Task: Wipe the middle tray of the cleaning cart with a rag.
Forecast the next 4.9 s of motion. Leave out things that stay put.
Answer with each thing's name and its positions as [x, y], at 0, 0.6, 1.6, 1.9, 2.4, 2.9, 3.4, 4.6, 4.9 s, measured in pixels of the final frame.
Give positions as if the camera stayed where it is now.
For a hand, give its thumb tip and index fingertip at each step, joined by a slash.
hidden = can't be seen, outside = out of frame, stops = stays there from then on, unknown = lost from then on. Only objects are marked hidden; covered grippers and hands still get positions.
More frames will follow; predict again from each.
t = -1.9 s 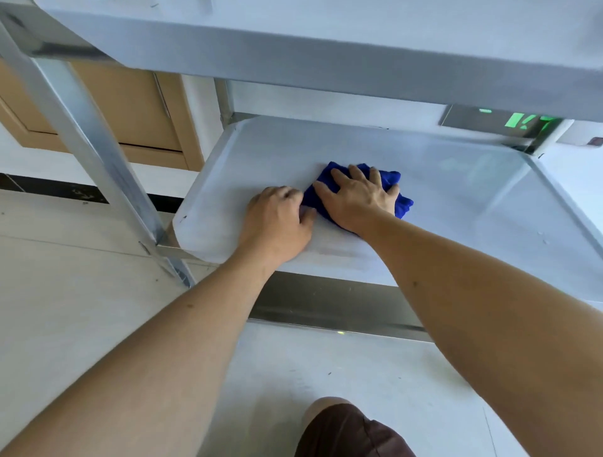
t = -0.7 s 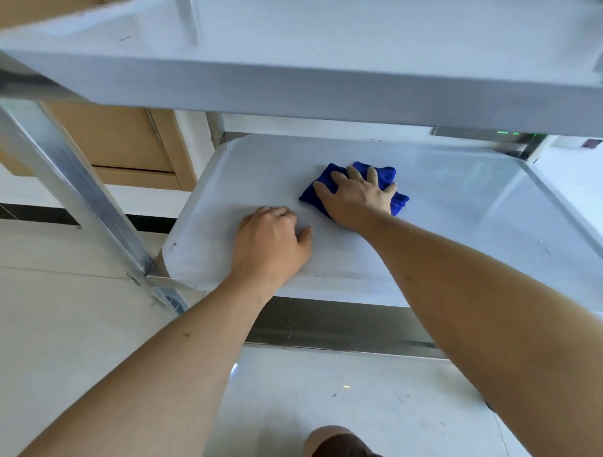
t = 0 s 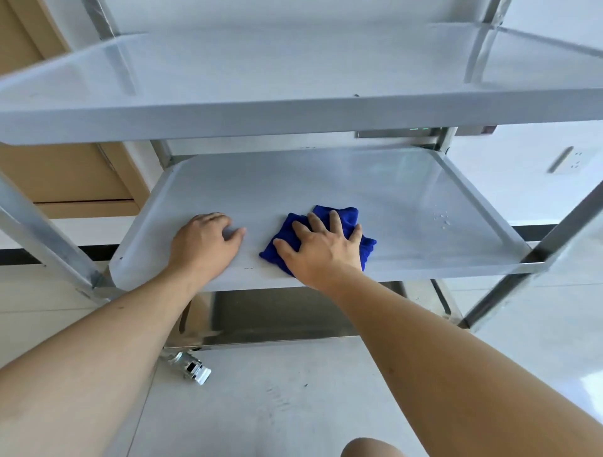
blue rag: [318, 240] [377, 229] [369, 167] [377, 186] [419, 234] [474, 243] [440, 187] [357, 169] [291, 169]
left hand: [241, 226]/[227, 229] [324, 205]/[323, 214] [338, 209]/[327, 211] [335, 212]/[327, 210] [351, 213]/[345, 218] [407, 220]/[399, 207] [409, 219]/[402, 207] [332, 210]/[324, 207] [249, 207]/[244, 205]
right hand: [279, 237]/[295, 226] [337, 222]/[348, 214] [342, 160]/[353, 167] [350, 179]/[360, 182] [376, 226]/[391, 216] [433, 223]/[448, 213] [407, 176]/[421, 177] [326, 164]/[340, 162] [259, 168]/[275, 165]

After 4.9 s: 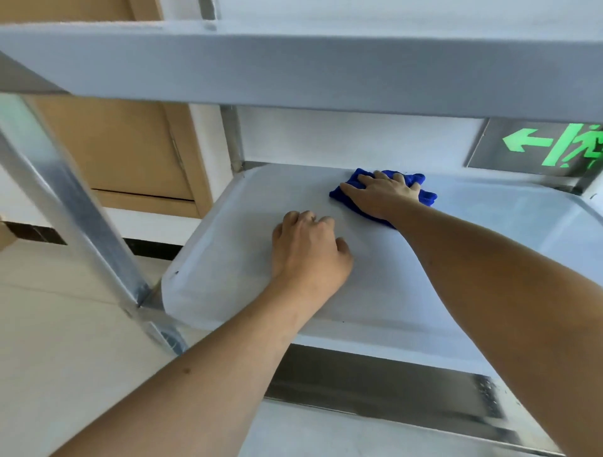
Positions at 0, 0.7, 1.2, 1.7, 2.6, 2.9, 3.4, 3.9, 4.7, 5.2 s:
blue rag: [382, 194] [268, 205] [333, 220] [524, 248] outside [486, 293] [277, 269] [258, 313] outside outside
left hand: [338, 234]/[328, 230] [224, 254]/[227, 261] [316, 264]/[308, 271] [500, 320]/[465, 311] [573, 390]/[529, 337] [379, 336]/[345, 320] [145, 346]/[147, 321] [177, 316]/[182, 290] [482, 320]/[468, 301] [455, 329]/[447, 316]
right hand: [345, 187]/[359, 186] [225, 202]/[244, 195] [293, 216]/[308, 211] [481, 231]/[488, 229] [576, 284]/[578, 282] [427, 279]/[438, 270] [212, 272]/[244, 256] [192, 352]/[211, 297] outside outside

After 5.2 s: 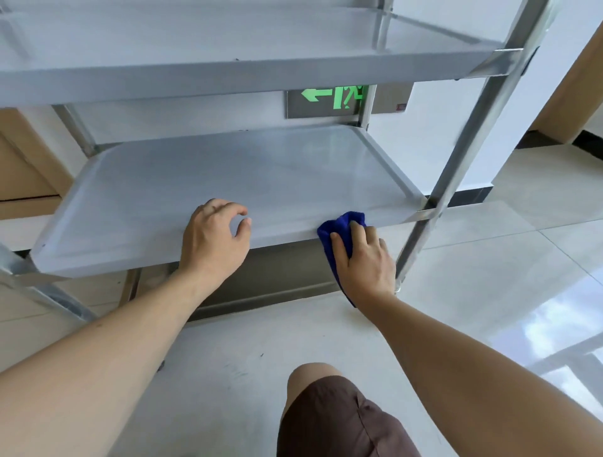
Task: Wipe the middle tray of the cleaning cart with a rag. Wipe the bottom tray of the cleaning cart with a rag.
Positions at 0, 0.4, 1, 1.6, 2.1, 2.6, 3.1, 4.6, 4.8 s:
blue rag: [344, 245] [260, 303] [194, 300] [175, 271] [173, 247] [172, 232] [171, 247] [225, 247] [225, 233]
left hand: [243, 218]/[243, 214] [163, 293]/[165, 298] [150, 309]/[140, 314] [153, 304]/[137, 290] [168, 300]/[149, 287] [169, 301]/[151, 287] [168, 303]/[145, 289] [204, 286]/[193, 272] [204, 287]/[195, 278]
right hand: [338, 234]/[350, 236] [251, 286]/[265, 284] [170, 314]/[179, 294] [149, 286]/[160, 263] [149, 253]/[156, 239] [147, 234]/[157, 226] [149, 253]/[160, 249] [206, 250]/[216, 239] [207, 236]/[218, 228]

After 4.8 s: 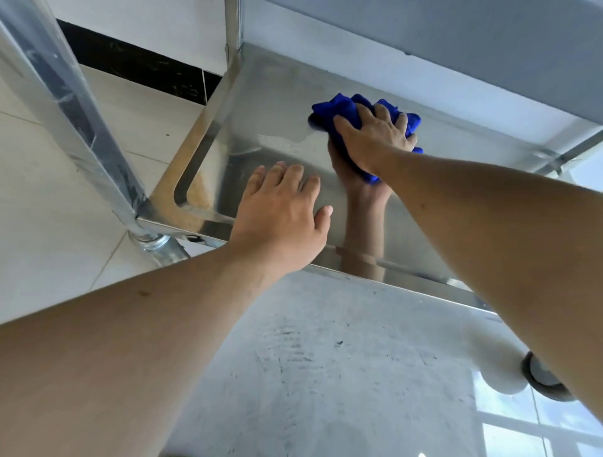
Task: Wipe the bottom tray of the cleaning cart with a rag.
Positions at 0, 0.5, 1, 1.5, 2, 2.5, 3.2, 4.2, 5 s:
blue rag: [367, 130] [371, 120] [386, 186] [440, 256] [451, 203] [445, 145] [454, 211] [560, 289] [555, 234]
left hand: [326, 207]/[308, 182] [325, 207]/[307, 180] [327, 200]/[310, 177] [383, 178]/[358, 179] [407, 214]/[387, 198] [412, 214]/[393, 188] [409, 216]/[390, 201] [508, 263]/[513, 242] [514, 266]/[497, 264]
right hand: [342, 120]/[353, 119] [347, 108]/[360, 106] [357, 175]/[367, 166] [402, 251]/[416, 225] [424, 188]/[434, 175] [425, 133]/[431, 132] [428, 197]/[436, 188] [522, 262]/[533, 248] [532, 212]/[543, 213]

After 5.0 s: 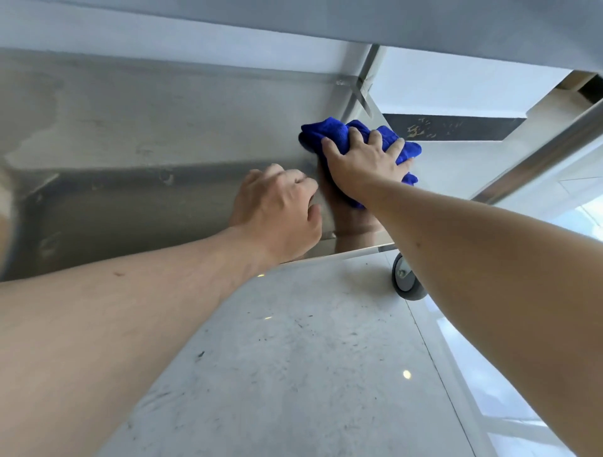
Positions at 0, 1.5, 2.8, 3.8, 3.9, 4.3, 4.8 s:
blue rag: [361, 155] [200, 101] [104, 122] [366, 162] [357, 168] [277, 178] [43, 205]
left hand: [311, 203]/[299, 208] [139, 175]/[137, 183] [100, 197]/[109, 195] [267, 195]/[254, 209] [267, 196]/[255, 207] [179, 200]/[176, 213] outside
right hand: [329, 141]/[349, 137] [158, 99]/[186, 93] [46, 129]/[71, 117] [332, 147]/[348, 143] [321, 152]/[339, 143] [223, 174]/[252, 154] outside/[5, 186]

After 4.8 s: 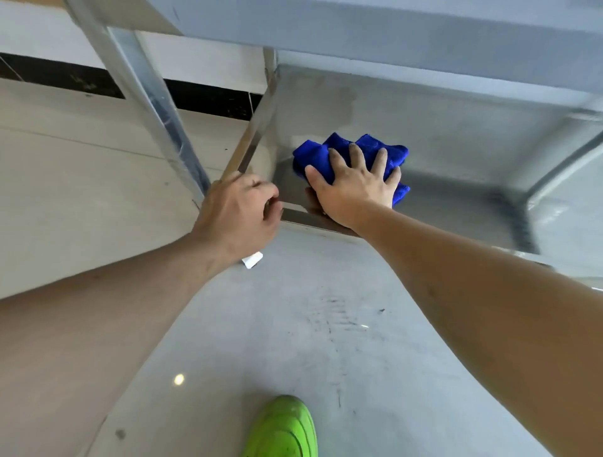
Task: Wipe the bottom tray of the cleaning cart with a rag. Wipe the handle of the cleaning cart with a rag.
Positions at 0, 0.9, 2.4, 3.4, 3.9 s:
blue rag: [351, 172] [418, 199] hidden hidden hidden
left hand: [276, 202]/[270, 205] [410, 134]/[398, 127] unknown
right hand: [312, 167]/[329, 156] [379, 205]/[390, 181] unknown

